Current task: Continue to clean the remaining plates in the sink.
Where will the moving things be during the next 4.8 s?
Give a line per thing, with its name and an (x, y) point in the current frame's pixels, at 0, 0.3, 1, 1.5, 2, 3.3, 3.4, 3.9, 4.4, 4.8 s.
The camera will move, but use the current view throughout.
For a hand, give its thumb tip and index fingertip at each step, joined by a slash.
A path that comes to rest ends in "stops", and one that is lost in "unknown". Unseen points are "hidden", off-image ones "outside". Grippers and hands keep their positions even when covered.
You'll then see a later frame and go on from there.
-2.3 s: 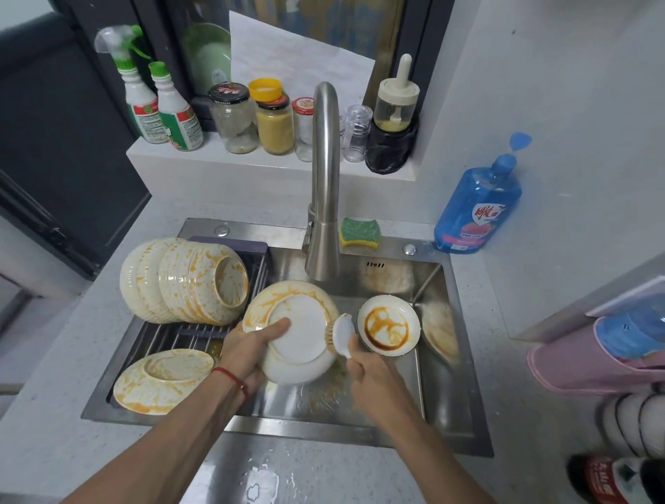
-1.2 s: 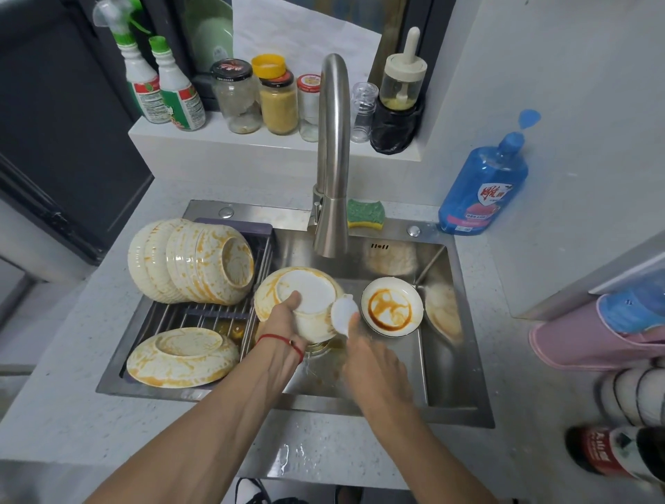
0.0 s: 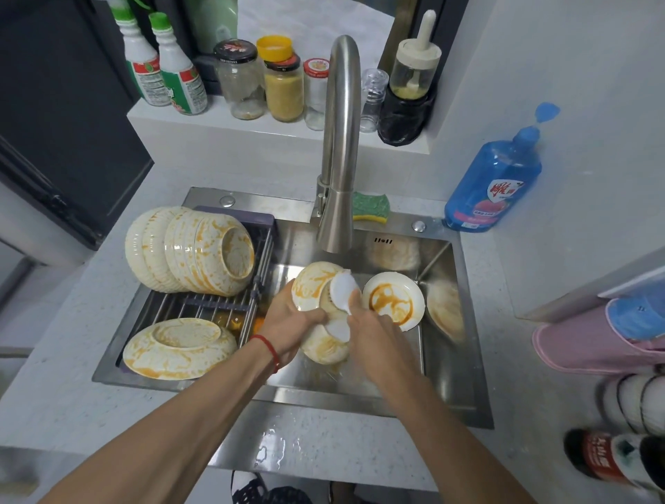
white ceramic plate: (320, 312) (324, 315) (319, 298) (316, 297) (320, 309) (311, 322) (313, 322) (293, 320) (258, 319) (237, 311)
white long-handled dish brush: (343, 292) (341, 296) (334, 312) (335, 306) (352, 305) (335, 291) (338, 286) (313, 285) (269, 283) (239, 264)
left hand: (328, 324)/(322, 287) (330, 324)/(325, 287) (317, 308)/(311, 275) (313, 307)/(308, 274) (317, 323)/(317, 285) (316, 334)/(321, 300) (319, 331)/(323, 297) (290, 333)/(298, 300) (249, 333)/(256, 296) (222, 324)/(231, 287)
right hand: (362, 326)/(358, 286) (361, 336)/(358, 288) (349, 356)/(347, 306) (352, 347)/(355, 299) (363, 336)/(366, 296) (357, 319)/(346, 273) (357, 321)/(347, 272) (333, 324)/(323, 274) (290, 318)/(284, 271) (263, 297)/(251, 250)

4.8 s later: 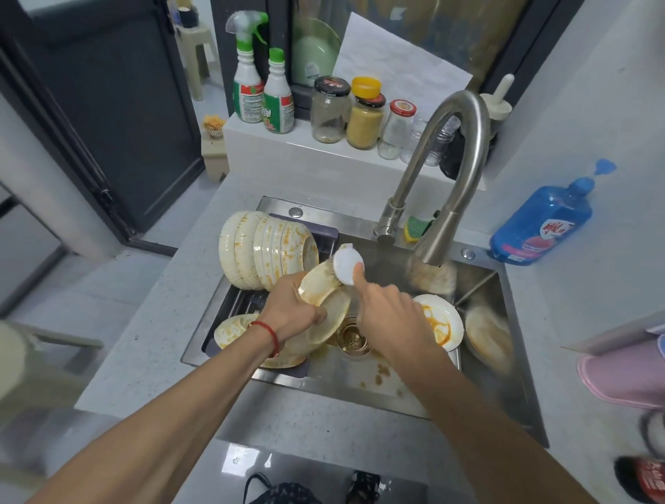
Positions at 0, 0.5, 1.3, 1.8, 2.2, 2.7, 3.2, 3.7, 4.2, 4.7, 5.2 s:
white ceramic plate: (322, 310) (280, 320) (257, 332) stops
dark-rimmed ribbed white plate: (436, 322) (436, 322) (436, 322) (436, 322) (434, 328) (431, 334) (423, 325) (412, 317) (427, 321) (417, 322) (410, 316)
white long-handled dish brush: (347, 265) (316, 272) (431, 321) (484, 328) (495, 323) (445, 321) (431, 296) (434, 339) (403, 304) (418, 309) (408, 323)
left hand: (324, 318)/(327, 286) (274, 317)/(269, 294) (328, 300)/(315, 296) (418, 339)/(411, 345) (419, 339)/(411, 335) (416, 347)/(428, 331) (410, 343)/(420, 318) (393, 336)/(402, 310) (402, 346)/(414, 312) (403, 349)/(404, 308) (395, 344)/(392, 301)
right hand: (368, 296)/(358, 254) (333, 296)/(324, 267) (435, 342)/(426, 327) (490, 351)/(480, 326) (500, 351)/(499, 318) (457, 352)/(447, 319) (448, 324)/(435, 289) (465, 359)/(438, 332) (431, 337)/(407, 300) (445, 341)/(422, 302) (433, 352)/(412, 316)

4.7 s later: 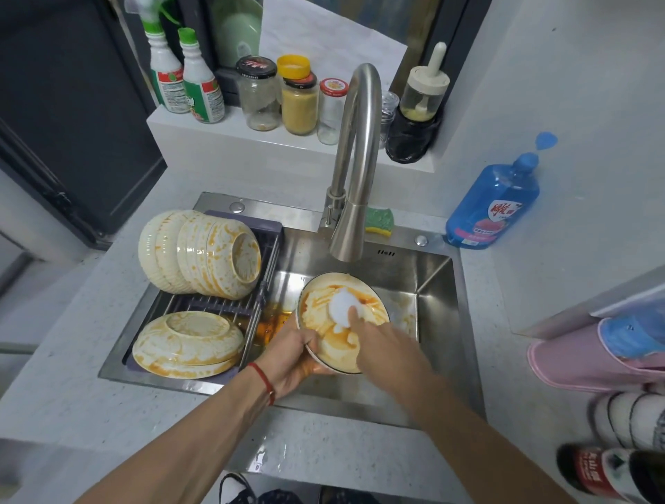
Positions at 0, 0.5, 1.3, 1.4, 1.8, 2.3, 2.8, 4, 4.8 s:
white long-handled dish brush: (344, 308) (334, 324) (340, 287) (322, 295) (371, 325) (372, 320) (327, 319) (319, 303) (376, 318)
left hand: (322, 353)/(333, 306) (312, 348)/(320, 300) (324, 350)/(348, 314) (322, 345)/(346, 316) (317, 334)/(332, 292) (321, 345)/(340, 300) (318, 350)/(338, 307) (318, 342)/(350, 324) (310, 319)/(318, 295)
right hand: (370, 341)/(350, 300) (358, 353)/(340, 315) (366, 324)/(349, 282) (339, 327)/(327, 289) (397, 344)/(374, 317) (399, 344)/(383, 312) (362, 346)/(341, 308) (343, 335)/(323, 304) (400, 339)/(384, 319)

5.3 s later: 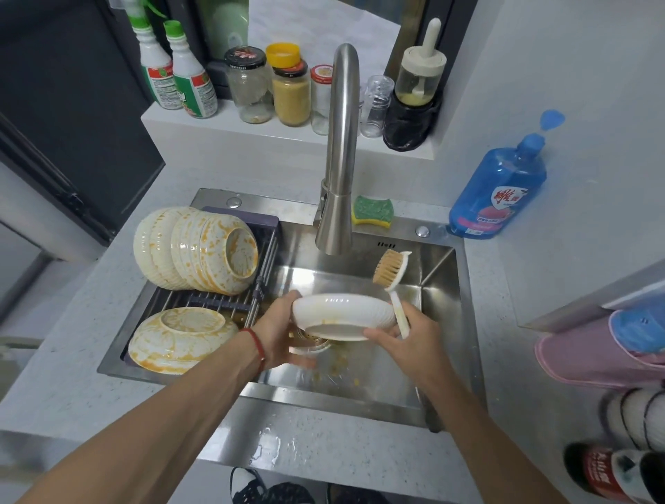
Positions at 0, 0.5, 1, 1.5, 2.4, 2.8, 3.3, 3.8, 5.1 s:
dark-rimmed ribbed white plate: (343, 316) (346, 324) (334, 298) (329, 321) (321, 318) (314, 308) (305, 302) (308, 302) (325, 304)
white long-handled dish brush: (393, 273) (399, 291) (354, 295) (355, 291) (373, 297) (365, 291) (371, 304) (363, 304) (365, 291)
left hand: (307, 296)/(323, 315) (355, 326)/(337, 309) (344, 303)/(331, 295) (341, 316)/(328, 301) (327, 317)/(315, 296) (316, 303)/(300, 283) (297, 289)/(296, 283) (306, 296)/(308, 297) (329, 315)/(312, 291)
right hand: (364, 333)/(380, 309) (376, 320)/(383, 311) (377, 337)/(368, 278) (376, 330)/(367, 275) (387, 321)/(379, 284) (382, 316)/(375, 279) (380, 329)/(374, 290) (376, 348)/(370, 293) (382, 324)/(374, 280)

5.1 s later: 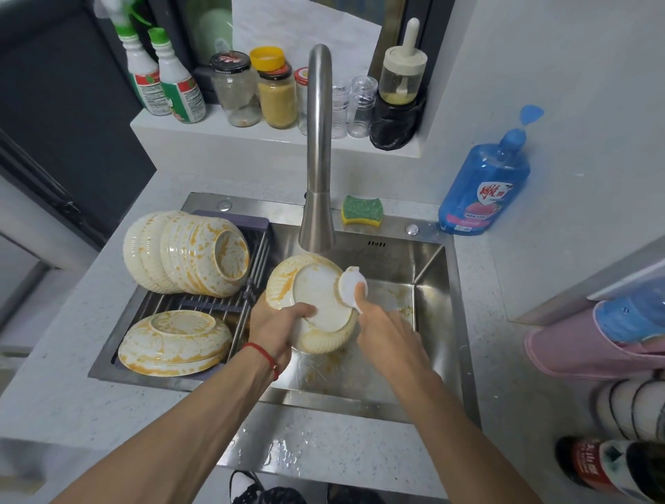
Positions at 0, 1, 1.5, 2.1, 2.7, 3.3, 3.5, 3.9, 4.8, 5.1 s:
dark-rimmed ribbed white plate: (313, 302) (317, 298) (319, 298) (320, 310) (328, 316) (335, 300) (325, 305) (327, 299) (308, 309) (296, 312)
white long-handled dish brush: (351, 288) (342, 301) (330, 316) (348, 289) (379, 266) (369, 271) (330, 280) (303, 280) (329, 282) (326, 286)
left hand: (316, 313)/(300, 290) (311, 310)/(309, 275) (308, 311)/(308, 275) (313, 317)/(315, 282) (330, 312)/(328, 292) (329, 323)/(328, 286) (322, 319)/(321, 288) (315, 315)/(317, 295) (302, 325)/(309, 299) (291, 332)/(301, 303)
right hand: (368, 320)/(360, 277) (359, 333)/(349, 289) (357, 355)/(341, 303) (368, 323)/(358, 279) (352, 292)/(368, 270) (376, 295)/(379, 257) (354, 307)/(341, 259) (330, 313)/(310, 261) (345, 311)/(335, 267) (345, 311)/(335, 272)

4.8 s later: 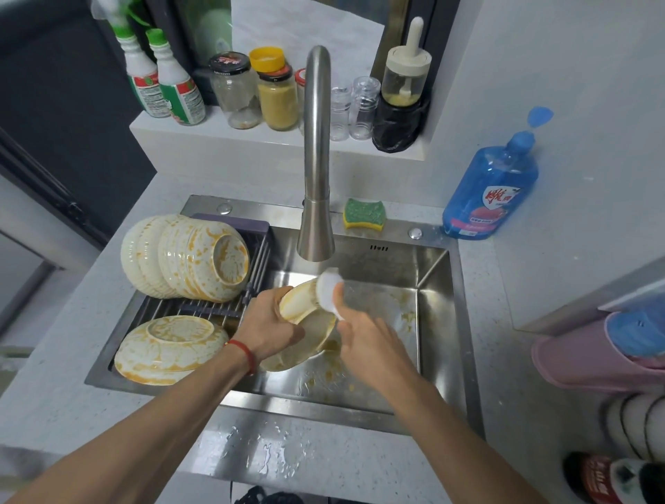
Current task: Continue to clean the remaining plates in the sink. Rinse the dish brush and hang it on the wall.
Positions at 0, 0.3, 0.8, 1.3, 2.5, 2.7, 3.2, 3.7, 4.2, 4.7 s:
dark-rimmed ribbed white plate: (302, 326) (290, 329) (250, 328) (188, 332) (157, 293) stops
white long-handled dish brush: (328, 291) (325, 295) (331, 295) (304, 306) (334, 290) (340, 285) (318, 299) (322, 315) (326, 306) (321, 306)
steel faucet handle: hidden hidden hidden hidden (298, 215) (303, 207) (310, 214) (310, 222) stops
left hand: (300, 335)/(308, 307) (289, 342)/(299, 312) (256, 339)/(275, 307) (215, 338)/(228, 302) (265, 257)/(262, 260) (312, 210)/(308, 210) (305, 213)/(309, 217) (332, 302)/(342, 306) (311, 297)/(328, 302) (309, 294)/(329, 296)
right hand: (344, 321)/(334, 276) (345, 321)/(335, 280) (344, 317)/(333, 283) (318, 323)/(312, 291) (336, 310)/(339, 285) (341, 302)/(340, 277) (316, 315)/(311, 306) (329, 331)/(318, 315) (320, 303)/(317, 313) (325, 284)/(318, 297)

